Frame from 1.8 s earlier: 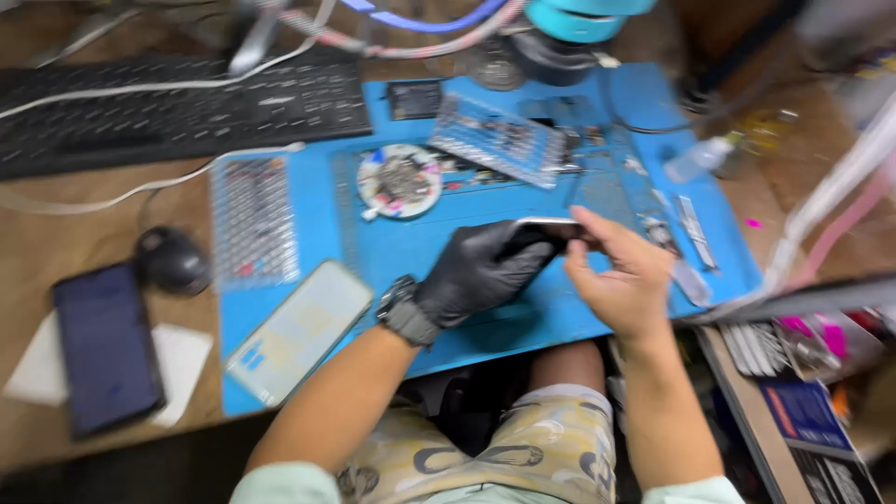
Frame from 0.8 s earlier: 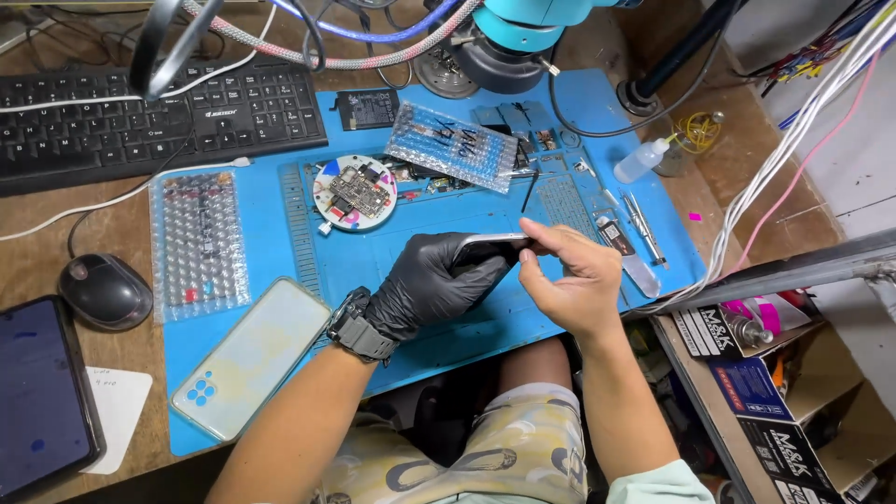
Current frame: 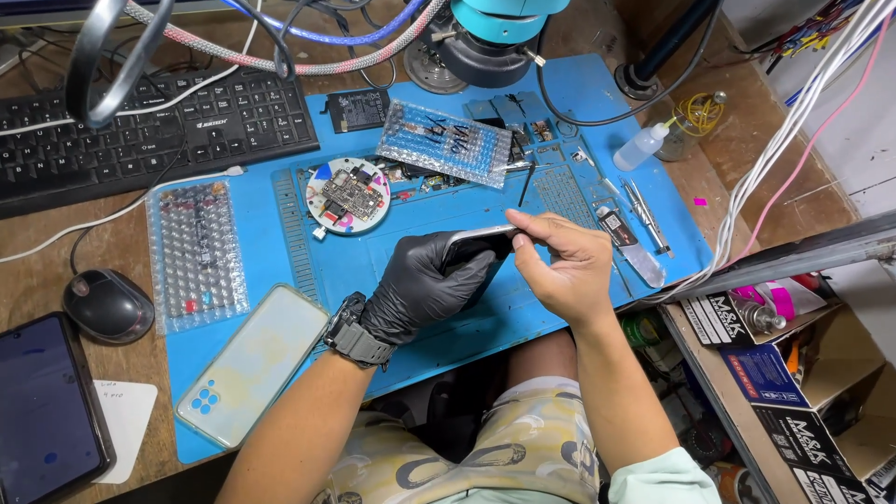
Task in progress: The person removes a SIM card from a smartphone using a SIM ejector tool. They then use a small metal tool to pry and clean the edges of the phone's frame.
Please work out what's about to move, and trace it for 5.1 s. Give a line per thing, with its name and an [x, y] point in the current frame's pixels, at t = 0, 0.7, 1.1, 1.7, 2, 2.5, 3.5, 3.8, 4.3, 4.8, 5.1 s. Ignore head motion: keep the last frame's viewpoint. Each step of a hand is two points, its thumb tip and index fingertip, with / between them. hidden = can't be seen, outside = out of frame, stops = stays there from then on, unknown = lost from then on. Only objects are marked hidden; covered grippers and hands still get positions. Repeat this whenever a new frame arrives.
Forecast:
lavender smartphone with black screen: [480, 248] [482, 246] [482, 245] [482, 247] [481, 247] [484, 248] [483, 248] [482, 257] [533, 275] [554, 279] [502, 255]
small thin pry tool: hidden hidden hidden hidden hidden hidden [520, 252] [526, 254] [533, 254] [539, 255] [542, 255]
left hand: [500, 248]/[500, 235] [501, 255]/[500, 231] [502, 255]/[503, 231] [505, 254]/[504, 227] [508, 252]/[508, 227] [505, 256]/[505, 228] [497, 257]/[498, 238] [497, 252]/[505, 239] [526, 284]/[520, 263] [527, 284]/[517, 291] [515, 250]/[507, 226]
right hand: [523, 235]/[510, 223] [524, 240]/[512, 220] [522, 243]/[513, 219] [525, 241]/[514, 218] [522, 244]/[516, 217] [528, 242]/[516, 218] [528, 239]/[522, 247] [545, 245]/[525, 230] [559, 248]/[558, 242] [563, 253]/[567, 253] [550, 245]/[549, 244]

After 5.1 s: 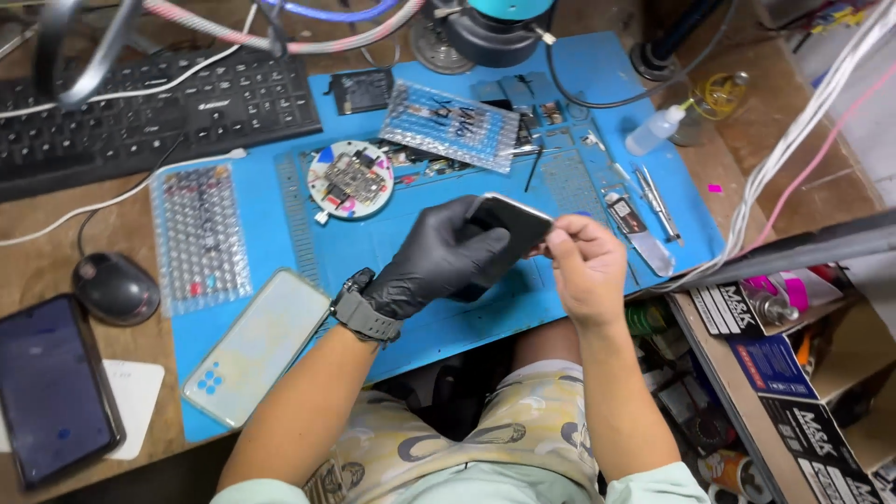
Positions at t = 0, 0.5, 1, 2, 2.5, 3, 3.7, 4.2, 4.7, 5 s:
lavender smartphone with black screen: [504, 241] [467, 249] [461, 254] [457, 258] [450, 254] [427, 253] [450, 232] [456, 226] [455, 227] [463, 227]
small thin pry tool: [546, 241] [500, 231] [479, 227] [481, 236] [476, 237] hidden hidden hidden hidden hidden
left hand: [517, 235]/[510, 211] [491, 218]/[486, 212] [495, 215]/[476, 241] [471, 215]/[460, 239] [466, 207]/[456, 227] [416, 195]/[437, 228] [442, 171]/[446, 178] [439, 168]/[447, 174] [414, 164]/[445, 164] [458, 196]/[457, 165]
right hand: [555, 231]/[554, 230] [508, 223]/[502, 227] [487, 223]/[488, 227] [485, 232]/[485, 220] [468, 249]/[480, 226] [482, 333]/[502, 338] [474, 352]/[477, 362] [480, 349]/[485, 363] [485, 351]/[493, 363] [479, 439]/[477, 432]

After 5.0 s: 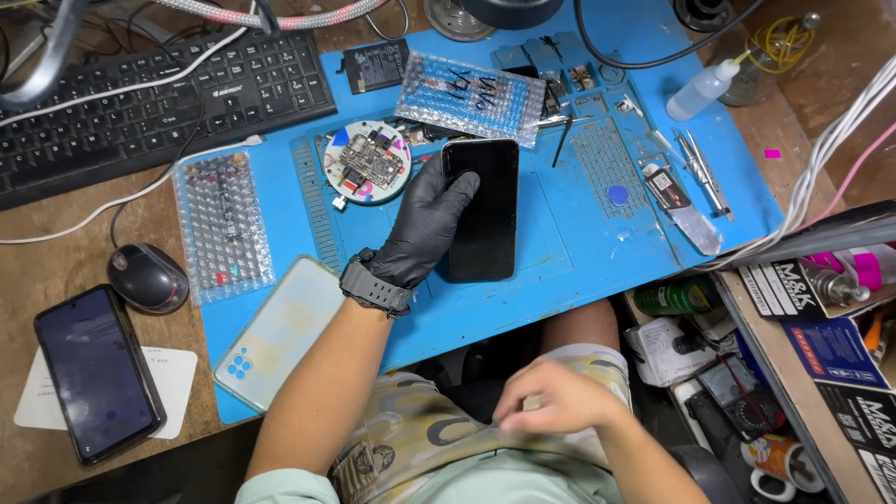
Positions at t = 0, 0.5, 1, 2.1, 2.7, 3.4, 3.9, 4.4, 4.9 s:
lavender smartphone with black screen: [480, 210] [488, 220] [540, 193] [486, 185] stops
left hand: [474, 177]/[472, 142] [475, 181]/[474, 163] [513, 239]/[516, 204] [501, 200]/[504, 197] [498, 203]/[504, 201] [501, 200]/[499, 206] [499, 202]/[500, 195] stops
right hand: [501, 428]/[500, 421] [485, 257]/[494, 237] [599, 148]/[604, 149] [512, 236]/[513, 231] [515, 238]/[514, 235] [518, 244]/[515, 238] [514, 242]/[514, 240] stops

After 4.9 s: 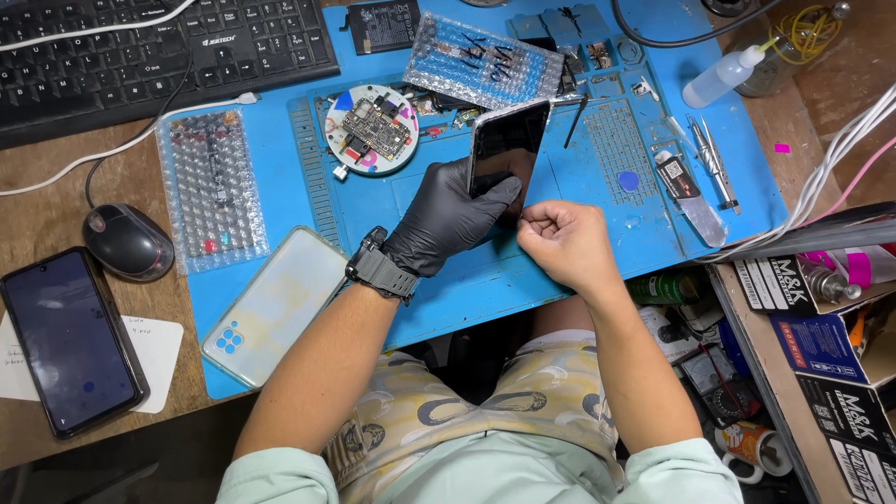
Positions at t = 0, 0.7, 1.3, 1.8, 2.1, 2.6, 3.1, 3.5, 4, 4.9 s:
lavender smartphone with black screen: [507, 162] [506, 162] [508, 161] [508, 161] [506, 160] [506, 162] [501, 163] [503, 162] [502, 169] [478, 203]
small thin pry tool: [521, 217] [521, 221] [523, 218] [523, 218] [521, 216] [521, 218] [521, 222] [527, 211] [525, 219] [515, 283]
left hand: [514, 182]/[518, 171] [514, 187]/[517, 185] [517, 191]/[515, 187] [516, 192]/[512, 183] [517, 192]/[514, 178] [517, 197]/[513, 178] [518, 200]/[513, 174] [522, 187]/[522, 177] [521, 189]/[532, 169] [508, 221]/[527, 201]
right hand: [523, 227]/[521, 226] [526, 231]/[524, 226] [525, 226]/[524, 228] [530, 225]/[524, 226] [525, 223]/[522, 224] [528, 224]/[524, 229] [528, 230]/[529, 219] [531, 220]/[531, 223] [533, 224]/[531, 213] [516, 287]/[508, 293]

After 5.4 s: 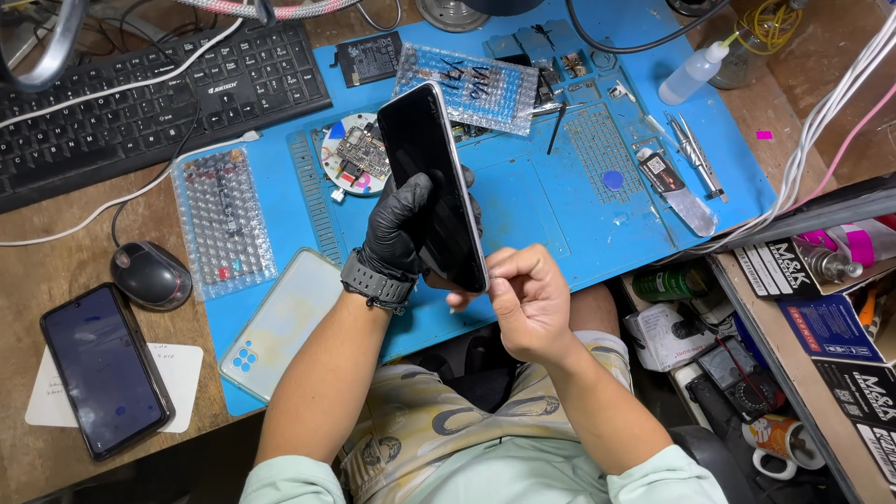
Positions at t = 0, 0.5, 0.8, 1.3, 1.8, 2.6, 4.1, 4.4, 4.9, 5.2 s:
lavender smartphone with black screen: [433, 189] [435, 203] [438, 210] [433, 208] [412, 165] [439, 168] [398, 210] [438, 211] [565, 348] [655, 381]
small thin pry tool: [489, 279] [488, 291] [487, 288] [481, 282] [477, 280] [530, 313] hidden hidden hidden hidden
left hand: [471, 205]/[486, 176] [445, 196]/[460, 164] [432, 196]/[447, 161] [412, 188]/[425, 153] [386, 155]/[429, 144] [439, 144]/[437, 134] [351, 151]/[422, 210] [419, 144]/[449, 203] [613, 312]/[580, 320] [723, 346]/[670, 345]
right hand: [493, 282]/[497, 279] [501, 296]/[509, 269] [493, 294]/[488, 276] [485, 283]/[478, 284] [484, 279]/[486, 276] [536, 304]/[524, 308] [518, 329]/[527, 335] [494, 342]/[511, 346] [615, 307]/[596, 263] [728, 421]/[650, 320]

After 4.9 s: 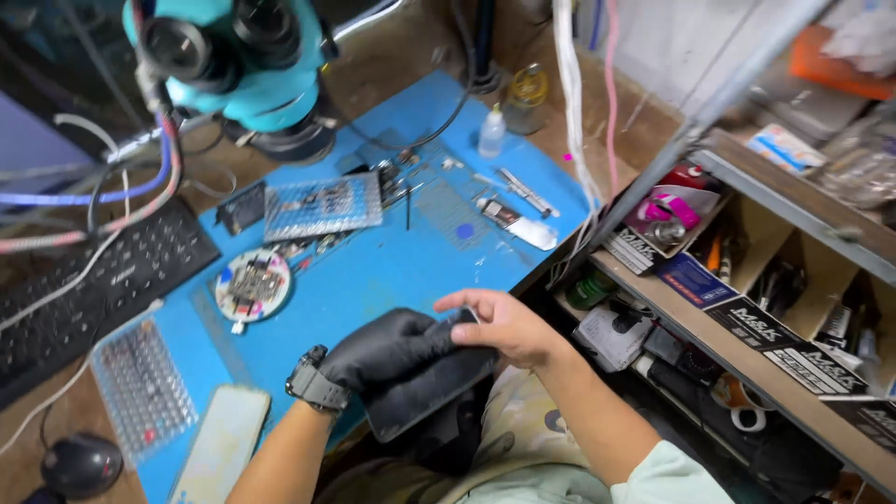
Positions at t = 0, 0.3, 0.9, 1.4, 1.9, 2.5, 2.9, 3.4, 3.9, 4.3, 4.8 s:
lavender smartphone with black screen: [431, 385] [498, 385] [652, 329] [639, 262] [652, 261] [670, 244] [678, 246] [655, 254] [583, 276] [484, 286] [392, 302]
SIM ejector pin on a white string: hidden hidden [663, 80] [627, 198] [667, 211] [667, 211] [664, 211] hidden hidden hidden hidden
small SIM card tray: hidden hidden hidden hidden hidden hidden hidden hidden hidden [432, 268] [316, 311]
left hand: [455, 340]/[437, 357] [537, 336]/[508, 350] [666, 84]/[649, 99] [619, 194]/[620, 192] [670, 206]/[668, 212] [668, 195]/[666, 205] [673, 202]/[669, 215] [643, 205]/[636, 209] [548, 245]/[551, 251] [422, 264]/[431, 273] [312, 315]/[313, 319]
right hand: [457, 336]/[441, 304] [546, 396]/[489, 336] [667, 346]/[627, 318] [633, 277]/[623, 245] [632, 280]/[645, 250] [616, 267]/[653, 255] [601, 269]/[665, 246] [603, 283]/[666, 249] [544, 307]/[600, 257] [457, 326]/[497, 262] [371, 347]/[406, 276]

